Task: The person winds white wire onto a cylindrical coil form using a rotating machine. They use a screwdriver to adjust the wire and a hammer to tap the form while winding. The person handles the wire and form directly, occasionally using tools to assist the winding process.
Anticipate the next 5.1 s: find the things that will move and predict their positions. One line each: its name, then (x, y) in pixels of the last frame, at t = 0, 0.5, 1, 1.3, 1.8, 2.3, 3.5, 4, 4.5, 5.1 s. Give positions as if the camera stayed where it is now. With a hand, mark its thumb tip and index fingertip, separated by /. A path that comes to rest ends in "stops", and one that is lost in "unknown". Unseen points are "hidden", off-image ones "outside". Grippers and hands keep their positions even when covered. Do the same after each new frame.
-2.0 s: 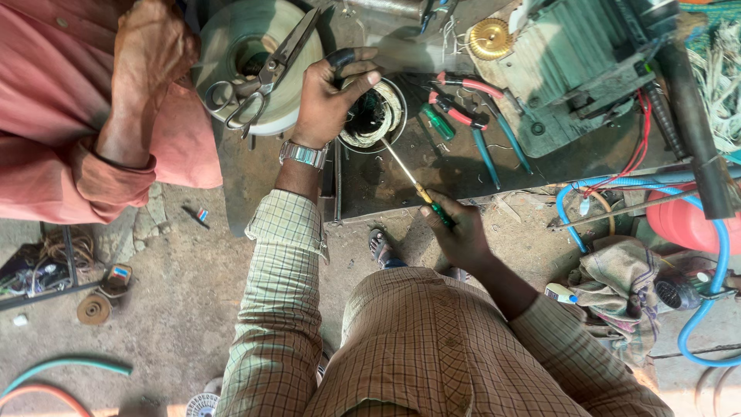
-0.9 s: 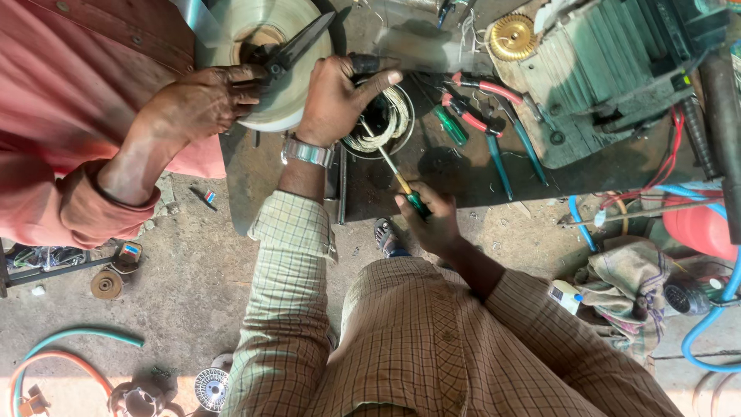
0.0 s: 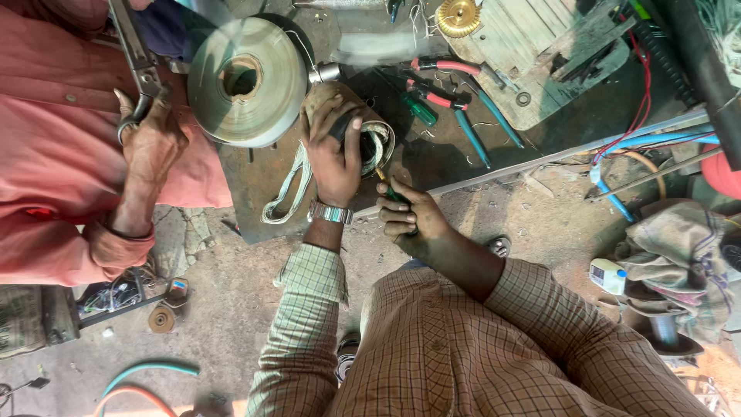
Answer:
cylindrical metal coil form with white windings: (351, 127) (355, 135) (348, 124) (336, 109) (340, 119) stops
screwdriver with green and yellow handle: (384, 180) (388, 198) (414, 184) (395, 174) (392, 179) (391, 175) (399, 180) (396, 177) (396, 178) (417, 176)
left hand: (358, 118)/(360, 109) (381, 153)/(389, 142) (354, 114)/(347, 97) (332, 78)/(335, 75) (344, 104)/(344, 92) (351, 107)/(350, 95) (345, 97)/(344, 87) (340, 98)/(340, 88) (342, 99)/(341, 88) (339, 82)/(340, 78)
right hand: (394, 176)/(385, 192) (392, 192)/(387, 210) (424, 203)/(416, 182) (408, 200)/(395, 169) (413, 203)/(402, 182) (418, 198)/(405, 173) (410, 199)/(406, 181) (409, 198)/(406, 178) (414, 203)/(402, 173) (434, 197)/(428, 175)

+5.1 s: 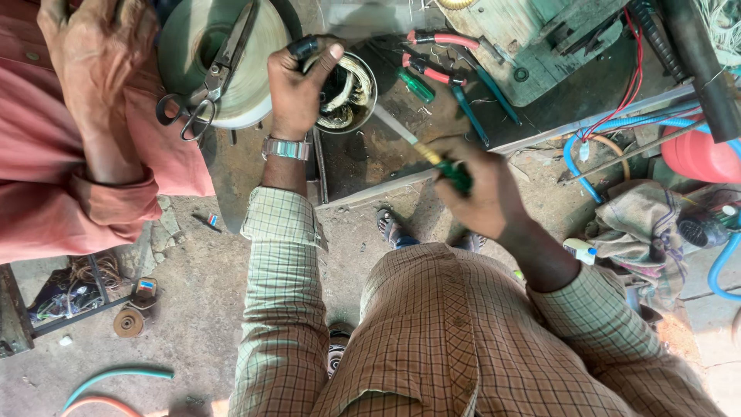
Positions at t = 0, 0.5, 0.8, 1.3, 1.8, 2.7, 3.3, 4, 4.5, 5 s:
cylindrical metal coil form with white windings: (339, 89) (345, 101) (336, 81) (349, 60) (353, 57) (359, 95) (362, 100) (373, 102) (364, 115) (368, 112)
screwdriver with green and yellow handle: (424, 151) (415, 88) (410, 89) (408, 90) (416, 71) stops
left hand: (340, 50)/(339, 46) (364, 78)/(359, 65) (338, 33)/(336, 46) (351, 17)/(336, 12) (349, 16)/(338, 15) (388, 69)/(377, 66) (405, 124)/(354, 72) (402, 101)/(331, 90) (392, 104)/(333, 81) (393, 101)/(334, 96)
right hand: (441, 173)/(435, 149) (432, 116)/(420, 83) (425, 118)/(418, 89) (415, 116)/(411, 91) (425, 108)/(410, 86) (388, 137)/(378, 116) (383, 176)/(388, 169) (383, 169)/(383, 158) (387, 182)/(378, 157) (373, 174)/(375, 166)

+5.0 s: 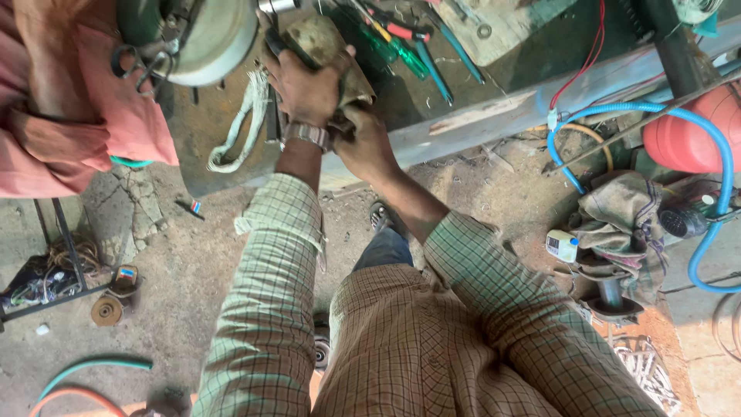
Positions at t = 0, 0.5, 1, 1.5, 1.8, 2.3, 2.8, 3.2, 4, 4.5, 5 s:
cylindrical metal coil form with white windings: (328, 67) (337, 70) (341, 68) (338, 64) (337, 67) (338, 66) (334, 66) (329, 69) (338, 82) (327, 84) (336, 76)
left hand: (352, 53)/(294, 51) (357, 59)/(310, 58) (360, 62)/(305, 46) (361, 60)/(310, 56) (358, 57)/(307, 55) (357, 55)/(303, 44) (358, 57)/(290, 42) (358, 89)/(342, 75) (342, 119)/(351, 36) (292, 162)/(236, 128) (363, 77)/(354, 48)
right hand: (332, 132)/(335, 123) (336, 147)/(338, 124) (353, 117)/(348, 117) (348, 116)/(347, 121) (345, 120)/(342, 120) (345, 132)/(341, 130) (380, 173)/(375, 172) (490, 165)/(482, 161) (463, 112)/(455, 104) (364, 128)/(346, 98) (587, 64)/(592, 42)

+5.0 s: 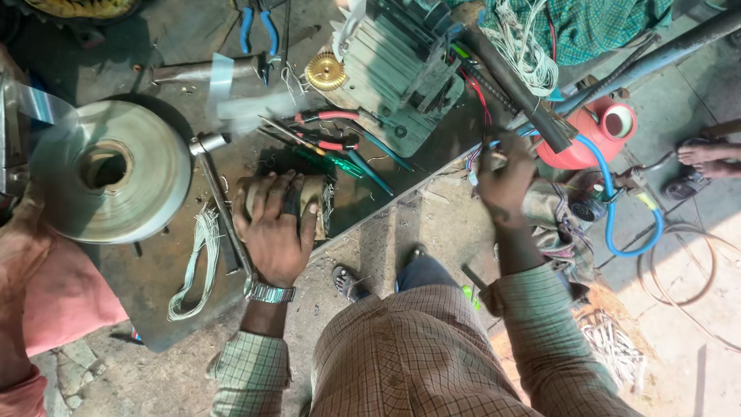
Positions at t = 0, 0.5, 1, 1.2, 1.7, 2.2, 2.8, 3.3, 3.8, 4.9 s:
cylindrical metal coil form with white windings: (289, 206) (286, 198) (291, 182) (289, 177) (275, 187) (274, 189) (279, 187) (286, 183) (300, 192) (324, 193)
long dark steel rod: (492, 87) (516, 102) (539, 116) (549, 122) (434, 209) (386, 203) (371, 205) (370, 199) (377, 197) (440, 192)
left hand: (315, 203)/(298, 178) (339, 204)/(296, 178) (324, 180)/(268, 126) (298, 170)/(236, 115) (272, 173)/(203, 125) (270, 175)/(198, 132) (269, 175)/(203, 132) (283, 169)/(254, 141) (326, 242)/(329, 145) (395, 203)/(408, 181)
right hand: (489, 149)/(487, 135) (474, 81)/(486, 85) (552, 105)/(551, 120) (583, 143)/(578, 147) (513, 216)/(499, 207) (435, 211)/(408, 198) (391, 216)/(369, 197) (385, 212)/(365, 200) (406, 204)/(385, 195) (466, 151)/(456, 136)

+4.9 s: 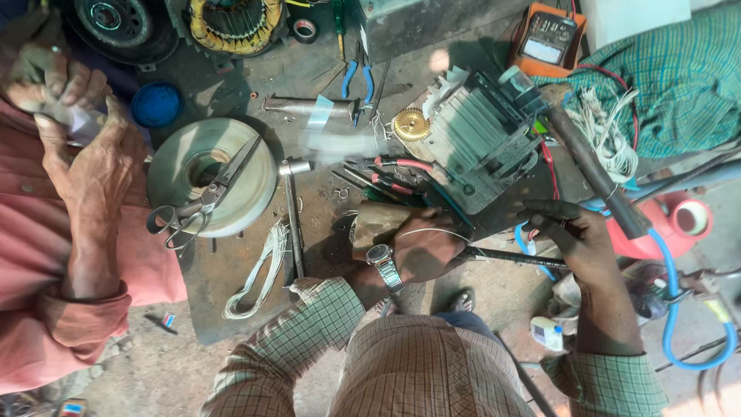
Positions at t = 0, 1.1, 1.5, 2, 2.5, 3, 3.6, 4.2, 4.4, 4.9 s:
long dark steel rod: (500, 255) (497, 247) (508, 242) (490, 244) (495, 248) (497, 242) (500, 236) (494, 230) (498, 233) (488, 235)
hammer with dark metal handle: (585, 156) (587, 152) (583, 152) (600, 121) (658, 55) outside (693, 296) (689, 329) (728, 321) (708, 340)
left hand: (453, 256)/(470, 237) (459, 257)/(444, 242) (465, 251)/(456, 230) (448, 255)/(431, 248) (442, 257)/(439, 241) (450, 245)/(436, 241) (465, 248)/(450, 231) (461, 242)/(443, 230) (458, 247)/(442, 235) (442, 249)/(442, 229)
right hand: (535, 222)/(527, 206) (577, 171)/(594, 153) (577, 162)/(583, 131) (583, 135)/(592, 116) (645, 48)/(649, 39) outside (705, 293)/(672, 277) (711, 309)/(681, 294) outside/(723, 287) outside/(710, 294)

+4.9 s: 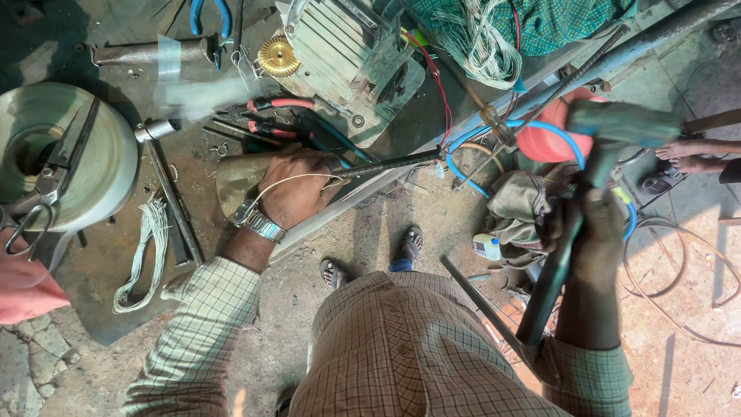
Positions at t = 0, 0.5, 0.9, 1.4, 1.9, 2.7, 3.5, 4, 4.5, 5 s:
cylindrical metal coil form with white windings: (257, 185) (251, 184) (252, 186) (247, 182) (247, 180) (239, 182) (237, 179) (245, 177) (245, 177) (229, 180)
long dark steel rod: (380, 167) (374, 166) (373, 164) (369, 164) (366, 161) (359, 165) (360, 166) (357, 166) (355, 165) (353, 175)
hammer with dark metal handle: (571, 226) (499, 243) (556, 207) (486, 250) (489, 247) (521, 253) (495, 271) (468, 248) (566, 226) (478, 275)
left hand: (335, 191)/(332, 170) (326, 186)/(325, 173) (319, 196)/(322, 179) (324, 187)/(311, 181) (320, 185)/(306, 177) (318, 185)/(311, 168) (315, 191)/(303, 176) (322, 185)/(309, 172) (314, 185)/(305, 172) (309, 193)/(307, 176)
right hand: (597, 190)/(574, 182) (502, 207)/(484, 211) (589, 174)/(555, 176) (481, 214)/(462, 214) (494, 206)/(471, 203) (532, 212)/(512, 208) (481, 257)/(487, 234) (452, 233)/(456, 214) (567, 204)/(568, 200) (457, 262)/(454, 236)

